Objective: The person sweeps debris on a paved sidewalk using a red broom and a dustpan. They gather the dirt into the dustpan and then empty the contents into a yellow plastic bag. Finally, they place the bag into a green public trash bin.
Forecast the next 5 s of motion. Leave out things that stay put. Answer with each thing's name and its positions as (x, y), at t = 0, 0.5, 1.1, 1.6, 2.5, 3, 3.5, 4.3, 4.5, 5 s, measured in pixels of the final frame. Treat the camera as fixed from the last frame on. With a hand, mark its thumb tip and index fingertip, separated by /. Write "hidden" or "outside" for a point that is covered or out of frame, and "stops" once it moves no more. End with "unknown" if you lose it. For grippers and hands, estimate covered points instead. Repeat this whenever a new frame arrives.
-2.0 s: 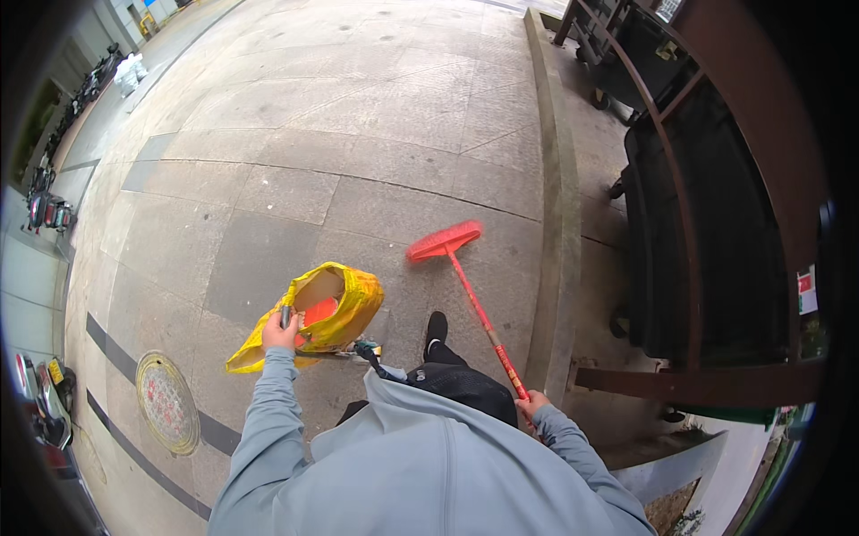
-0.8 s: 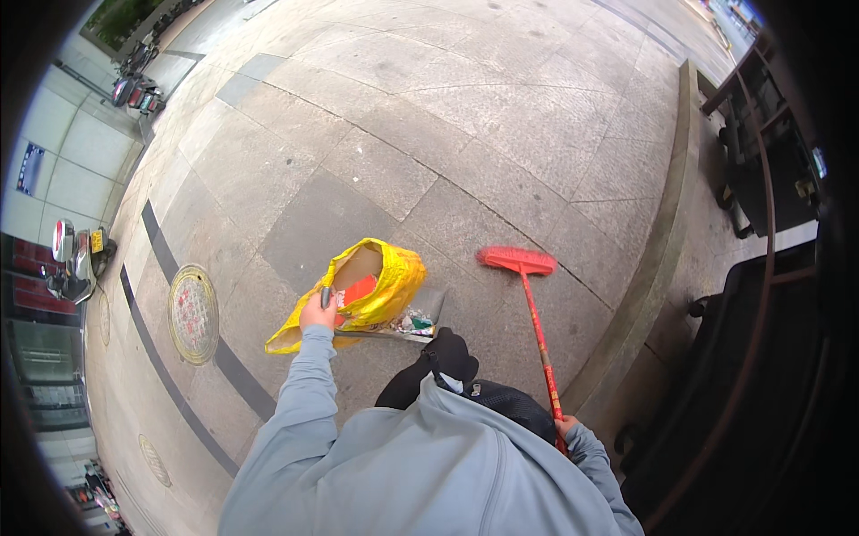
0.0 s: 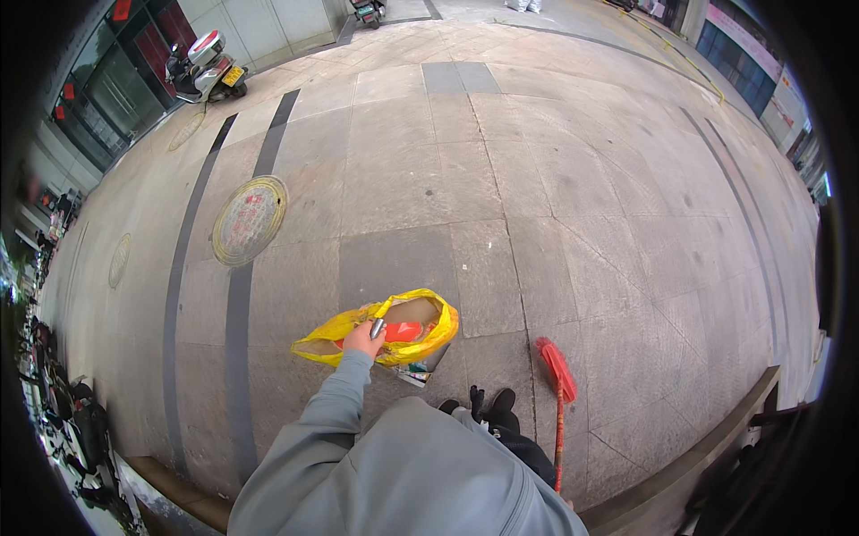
red broom: (560, 395) (609, 266) (549, 323) (495, 229) (360, 178) (293, 145) (254, 231) (192, 407) (210, 419) (244, 436)
yellow plastic bag: (392, 330) (442, 287) (466, 282) (382, 282) (271, 349) (300, 399) (330, 412) (336, 447) (342, 444) (313, 434)
grey long-handled dustpan: (420, 367) (487, 304) (463, 291) (441, 278) (301, 314) (304, 333) (308, 362) (294, 429) (296, 436) (281, 433)
left hand: (385, 333)/(378, 326) (438, 302)/(423, 288) (471, 297)/(457, 293) (384, 286)/(376, 289) (265, 368)/(265, 374) (302, 438)/(313, 453) (343, 435)/(351, 435) (361, 441)/(366, 440) (361, 429)/(365, 423) (319, 424)/(321, 416)
right hand: (553, 490)/(555, 494) (614, 320)/(617, 325) (626, 391)/(625, 382) (571, 306)/(577, 300) (383, 195)/(388, 197) (315, 141)/(318, 143) (250, 247)/(251, 247) (205, 358)/(207, 358) (195, 349)/(194, 348) (193, 405)/(192, 403)

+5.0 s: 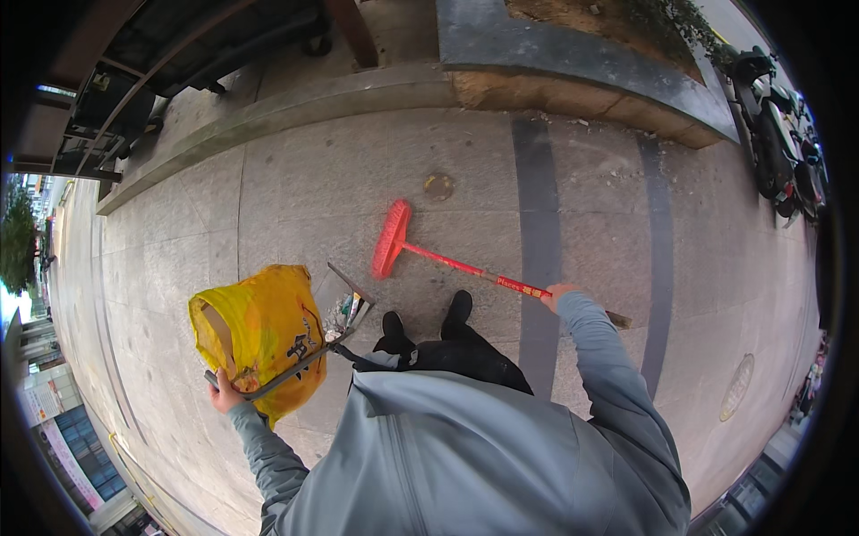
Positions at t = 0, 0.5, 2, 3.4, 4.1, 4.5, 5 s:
red broom: (454, 264) (581, 248) (626, 278) (682, 376) (707, 388) (735, 408) (760, 404)
yellow plastic bag: (262, 335) (273, 321) (265, 309) (480, 255) (656, 192) (725, 220) (764, 239)
grey long-handled dustpan: (344, 307) (351, 310) (346, 325) (545, 314) (662, 274) (707, 288) (744, 296)
left hand: (217, 369)/(221, 374) (231, 355)/(234, 358) (233, 336)/(232, 330) (415, 267)/(393, 247) (643, 185)/(609, 169) (732, 207)/(713, 185) (773, 226)/(766, 215)
right hand: (545, 297)/(553, 296) (664, 335)/(677, 337) (539, 509)/(535, 510) (593, 454)/(586, 457) (659, 445)/(655, 447) (679, 475)/(676, 478) (728, 463)/(726, 465)

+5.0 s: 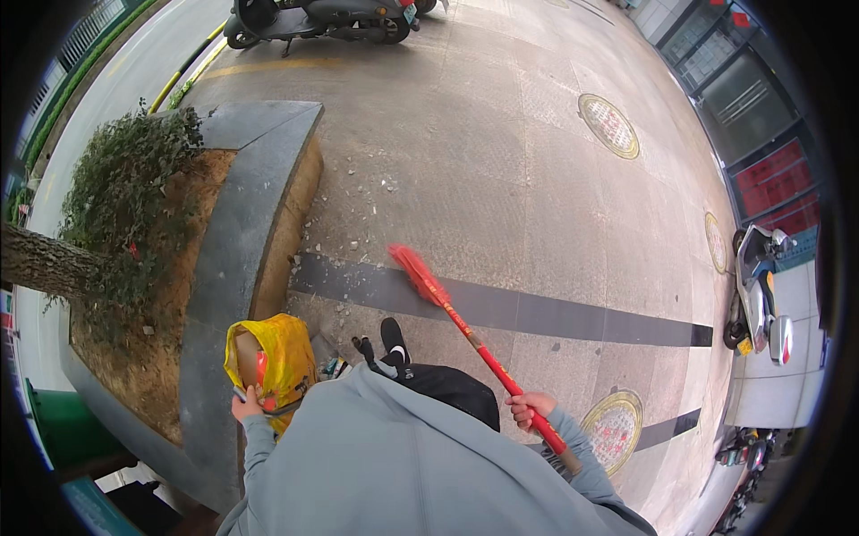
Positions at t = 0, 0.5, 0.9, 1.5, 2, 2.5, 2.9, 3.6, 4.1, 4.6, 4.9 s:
red broom: (459, 324) (452, 184) (448, 96) (375, 141) (375, 123) (366, 121) (329, 221) (350, 201) (333, 203) (383, 176) (352, 197)
yellow plastic bag: (271, 364) (278, 309) (292, 294) (358, 312) (388, 340) (391, 362) (413, 373) (434, 376) (438, 380) (427, 372) (410, 361)
grey long-handled dustpan: (331, 363) (338, 281) (338, 244) (383, 253) (404, 276) (379, 295) (388, 305) (426, 318) (421, 319) (416, 314) (414, 301)
left hand: (249, 386)/(245, 391) (261, 343)/(257, 351) (286, 333)/(287, 347) (375, 355)/(379, 362) (405, 372)/(409, 378) (435, 396)/(438, 401) (460, 399)/(462, 402) (483, 395)/(481, 402) (480, 399)/(481, 405) (466, 392)/(468, 396) (440, 388)/(440, 392)
right hand: (512, 399)/(511, 404) (498, 238)/(498, 244) (453, 120)/(454, 124) (386, 164)/(390, 165) (408, 96)/(411, 107) (380, 155)/(382, 154) (354, 246)/(360, 247) (362, 238)/(365, 239) (363, 190)/(369, 192) (388, 203)/(391, 202) (367, 200)/(372, 204)

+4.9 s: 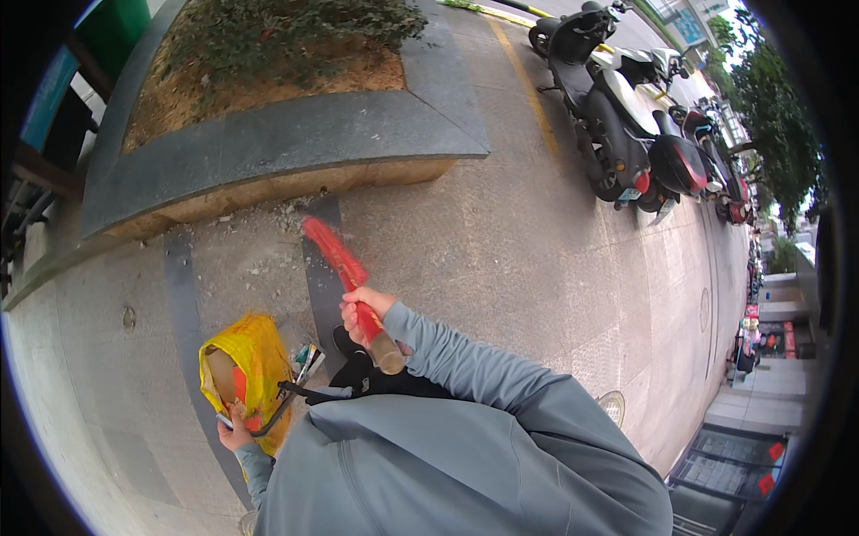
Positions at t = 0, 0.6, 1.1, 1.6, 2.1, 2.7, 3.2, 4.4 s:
red broom: (349, 279) (551, 290) (478, 280) (595, 301) (594, 320) (606, 208) (593, 160) (620, 243)
yellow plastic bag: (246, 373) (278, 320) (291, 306) (334, 276) (484, 209) (569, 161) (582, 149) (614, 166)
grey long-handled dustpan: (305, 355) (354, 310) (371, 307) (387, 306) (510, 253) (589, 194) (591, 176) (622, 193)
left hand: (232, 410)/(230, 410) (241, 364)/(235, 364) (252, 336)/(246, 335) (303, 280)/(294, 283) (464, 204)/(455, 201) (560, 157)/(553, 152) (588, 145)/(583, 143) (612, 162)/(610, 159)
right hand: (351, 298)/(350, 305) (534, 319)/(533, 324) (507, 313)/(498, 320) (602, 341)/(594, 344) (570, 383)/(568, 387) (609, 285)/(610, 289) (600, 217)/(601, 221) (621, 291)/(618, 300)

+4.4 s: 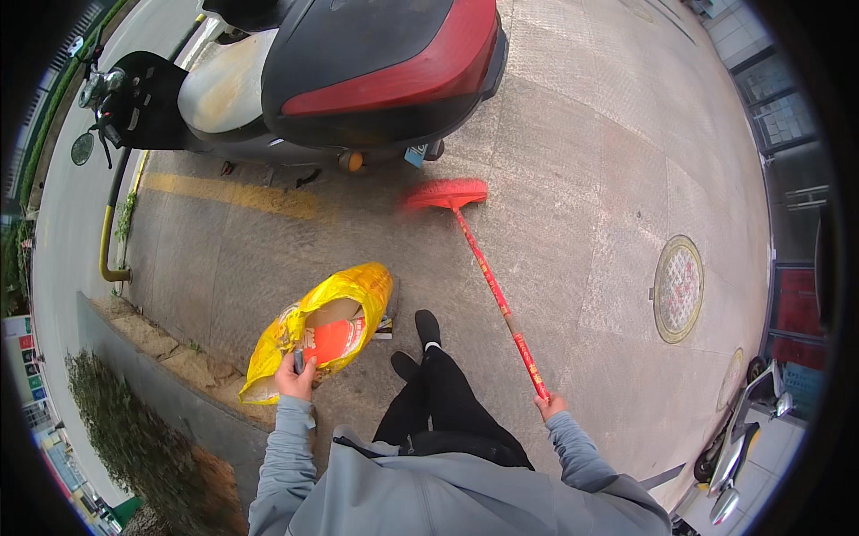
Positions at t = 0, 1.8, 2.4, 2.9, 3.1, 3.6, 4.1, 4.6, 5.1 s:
red broom: (483, 265) (368, 282) (246, 254) (163, 207) (161, 178) (162, 200) (145, 172) (124, 220) (136, 208)
yellow plastic bag: (325, 328) (239, 357) (180, 383) (161, 358) (151, 342) (145, 327) (134, 298) (138, 294) (145, 321)
grey long-handled dustpan: (385, 319) (296, 346) (208, 372) (171, 322) (157, 298) (148, 280) stops
left hand: (312, 361)/(306, 362) (228, 381)/(225, 382) (180, 384)/(182, 388) (163, 375)/(166, 383) (154, 371)/(158, 378) (146, 343)/(149, 349) (137, 299)/(139, 308) (140, 297)/(141, 302) (148, 324)/(150, 332)
right hand: (534, 395)/(542, 396) (506, 355)/(507, 345) (354, 276)/(356, 271) (210, 206)/(213, 202) (194, 194)/(197, 190) (171, 231)/(172, 233) (158, 179)/(161, 178) (133, 176)/(134, 180) (159, 199)/(160, 194)

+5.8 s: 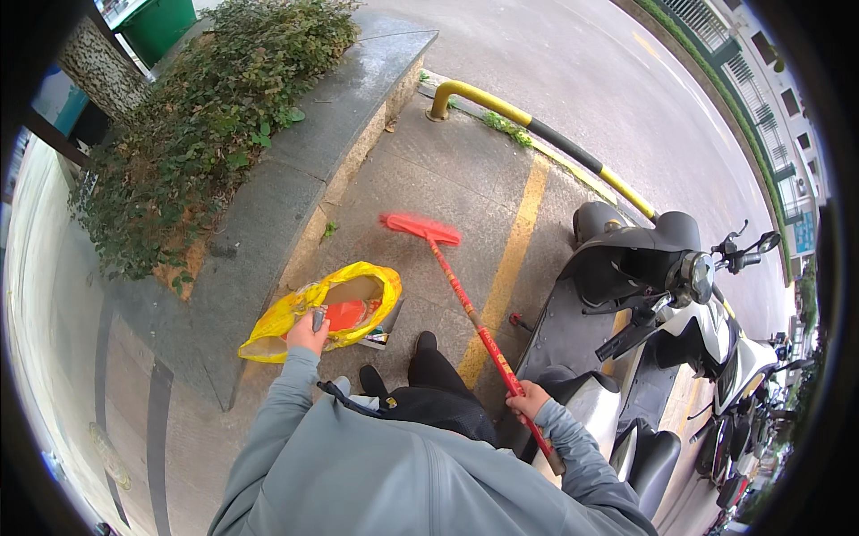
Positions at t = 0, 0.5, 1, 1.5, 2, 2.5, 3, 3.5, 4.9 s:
red broom: (463, 297) (507, 159) (509, 172) (492, 176) (467, 198) (435, 187) (367, 286) (298, 424) (182, 397)
yellow plastic bag: (330, 311) (346, 265) (374, 212) (388, 200) (369, 213) (334, 291) (312, 380) (328, 511) outside
grey long-handled dustpan: (383, 326) (388, 245) (394, 176) (391, 201) (388, 227) (386, 253) (346, 326) hidden (218, 507)
left hand: (329, 324)/(319, 315) (347, 287)/(334, 289) (375, 235)/(361, 237) (398, 212)/(381, 208) (381, 228)/(366, 233) (348, 300)/(335, 309) (323, 395)/(318, 402) (337, 511)/(333, 513) outside
right hand: (509, 400)/(511, 395) (507, 200)/(509, 204) (531, 225)/(530, 226) (521, 243)/(526, 241) (569, 293)/(571, 285) (504, 250)/(508, 237) (523, 276)/(517, 270) (387, 372)/(385, 370) (261, 435)/(273, 430)

